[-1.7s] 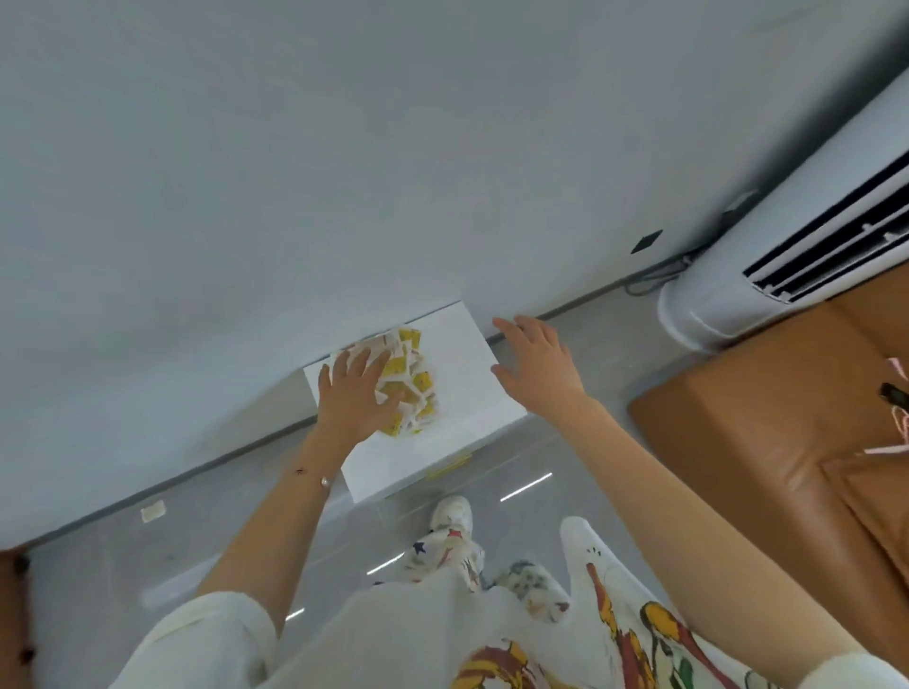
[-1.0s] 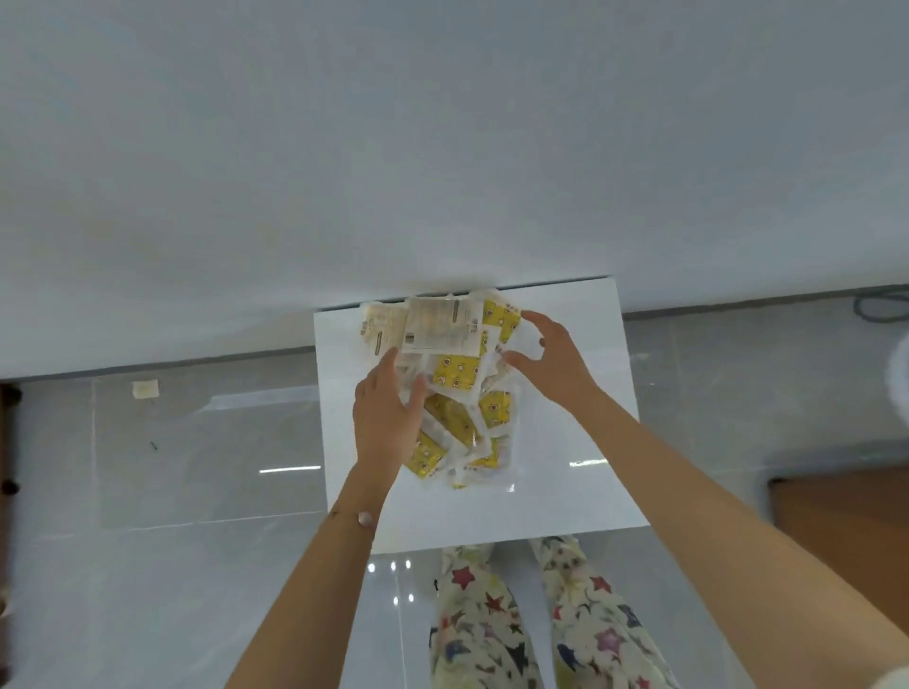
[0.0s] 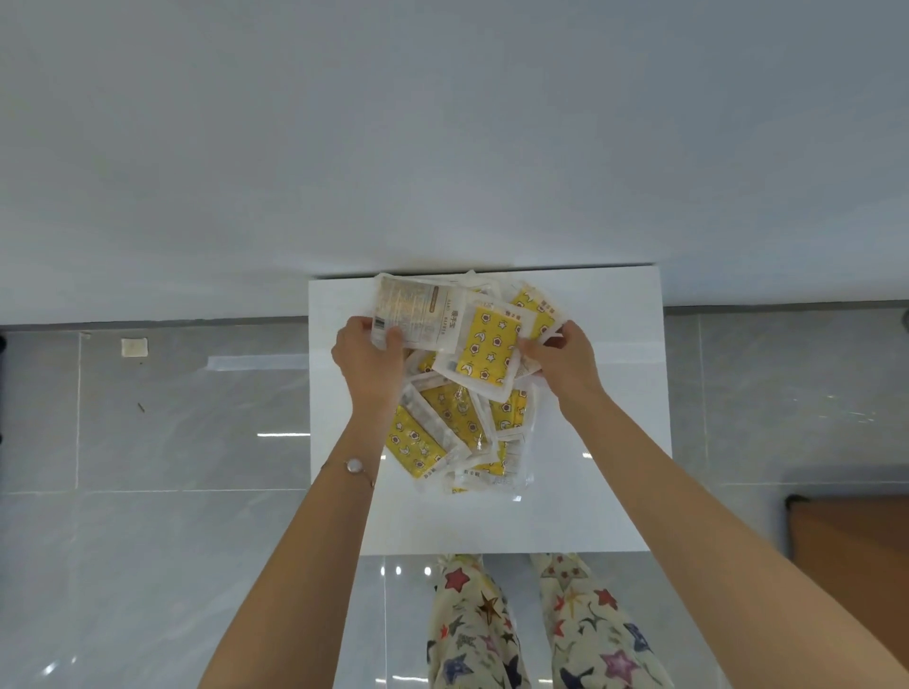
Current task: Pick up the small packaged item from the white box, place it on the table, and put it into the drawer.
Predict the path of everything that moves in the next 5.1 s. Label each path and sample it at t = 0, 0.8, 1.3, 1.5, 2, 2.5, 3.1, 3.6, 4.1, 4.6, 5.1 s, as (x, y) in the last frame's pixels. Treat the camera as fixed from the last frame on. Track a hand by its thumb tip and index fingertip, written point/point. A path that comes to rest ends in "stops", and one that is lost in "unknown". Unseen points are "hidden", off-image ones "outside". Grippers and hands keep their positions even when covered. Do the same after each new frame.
bunch of white packets with printed backs: (418, 311) (392, 334) (238, 533) outside hidden hidden hidden outside outside outside outside
bunch of yellow patterned packets: (491, 342) (604, 383) (520, 517) outside hidden hidden hidden hidden outside outside outside
left hand: (394, 329)/(382, 325) (364, 355)/(343, 330) (182, 530)/(190, 518) outside unknown
right hand: (513, 345)/(531, 328) (638, 360)/(626, 355) (562, 381)/(547, 362) outside/(342, 524) unknown

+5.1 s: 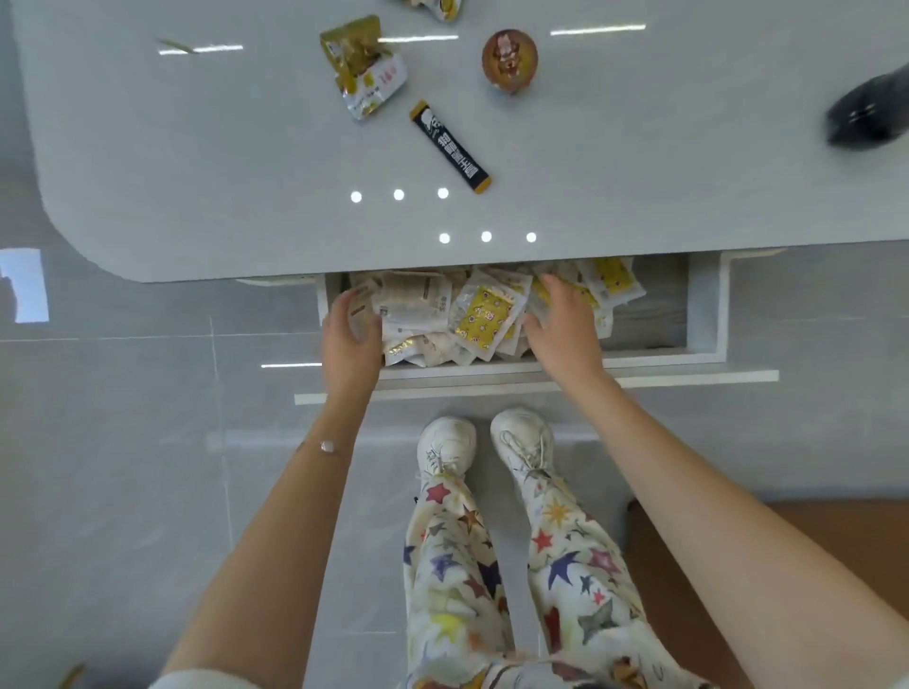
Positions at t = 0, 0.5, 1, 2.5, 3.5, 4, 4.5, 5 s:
left hand: (377, 316)/(358, 291) outside unknown
right hand: (527, 313)/(543, 273) (636, 234)/outside unknown

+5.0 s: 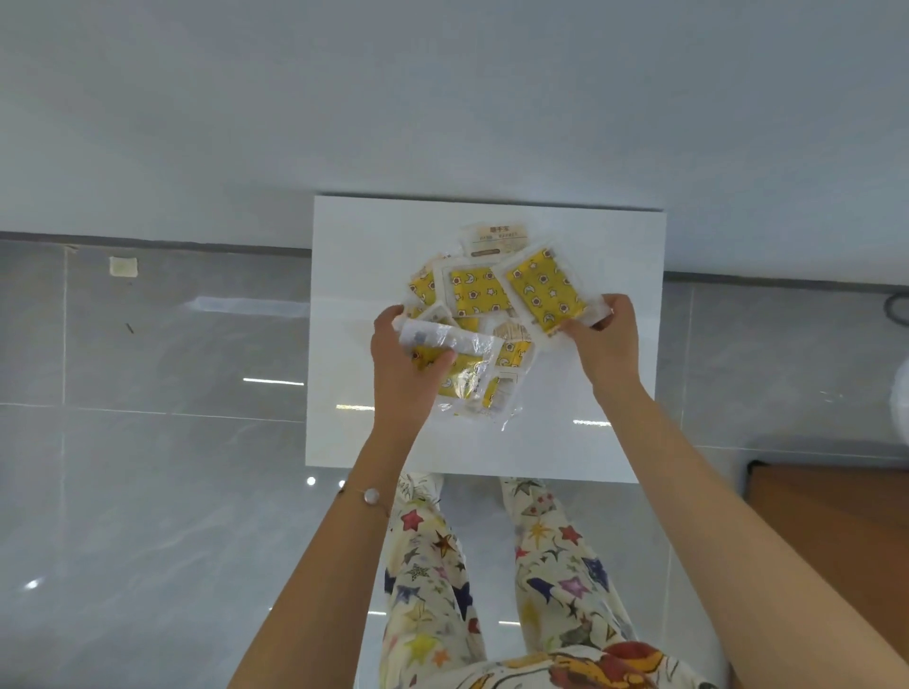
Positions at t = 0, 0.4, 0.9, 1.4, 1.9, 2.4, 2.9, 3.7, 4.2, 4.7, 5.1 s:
bunch of yellow patterned packets: (452, 359) (462, 359) (448, 353) (288, 432) outside outside outside outside outside outside outside
bunch of yellow patterned packets: (541, 290) (497, 262) (506, 280) (444, 341) outside hidden hidden outside outside outside outside
left hand: (455, 349)/(412, 312) (464, 343)/(441, 318) (445, 344)/(427, 327) (257, 429)/(235, 408) outside unknown
right hand: (560, 322)/(589, 303) (517, 290)/(534, 279) (532, 319)/(550, 312) (512, 365)/(515, 336) outside unknown

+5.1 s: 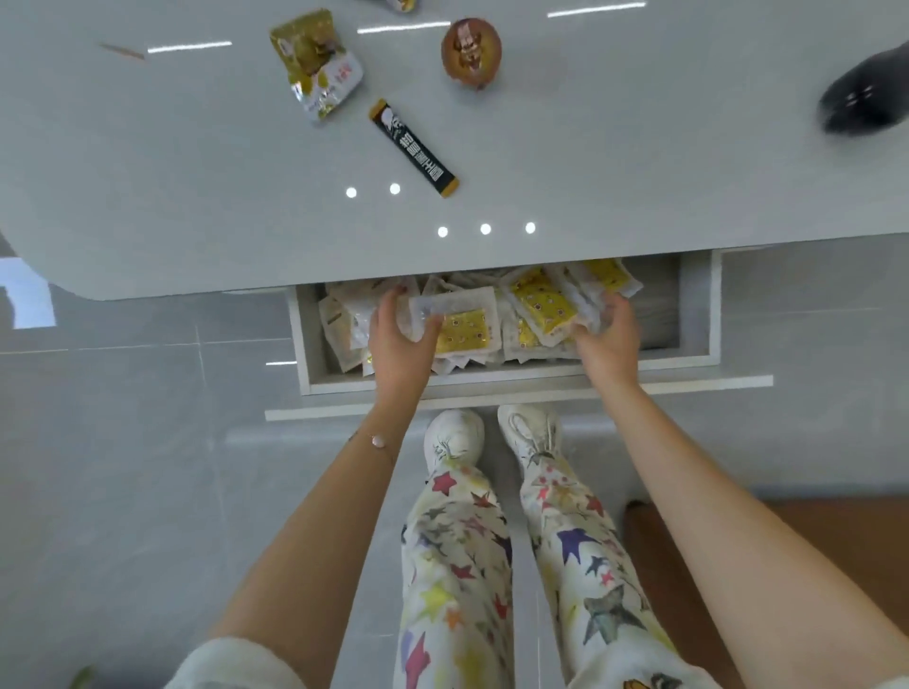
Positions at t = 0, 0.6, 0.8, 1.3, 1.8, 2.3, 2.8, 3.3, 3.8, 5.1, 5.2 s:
bunch of yellow patterned packets: (547, 305) (550, 326) stops
left hand: (440, 316)/(404, 287) outside unknown

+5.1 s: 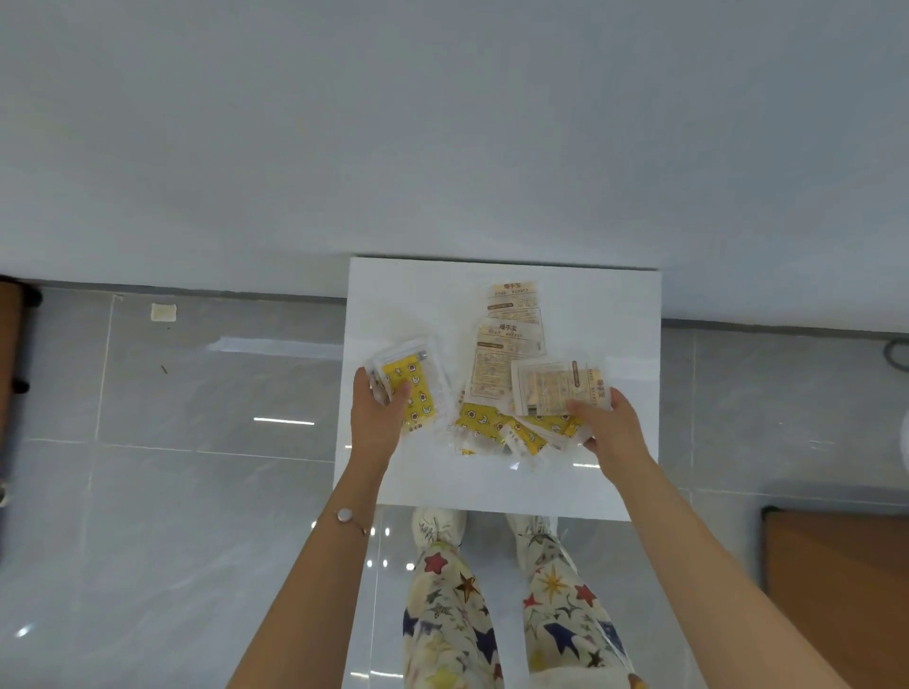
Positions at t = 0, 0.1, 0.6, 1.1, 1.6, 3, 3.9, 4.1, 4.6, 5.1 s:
bunch of yellow patterned packets: (411, 388) (409, 396) (384, 459) (268, 621) outside outside outside outside outside outside
bunch of white and yellow packets: (560, 396) (562, 398) (603, 406) (567, 447) outside outside outside outside outside outside
left hand: (408, 380)/(391, 368) (405, 388)/(386, 378) (375, 459)/(346, 442) (232, 655)/(191, 609) outside outside outside outside outside outside
right hand: (567, 404)/(577, 387) (572, 403)/(584, 387) (615, 420)/(626, 400) (620, 457)/(605, 401) outside outside outside outside outside outside

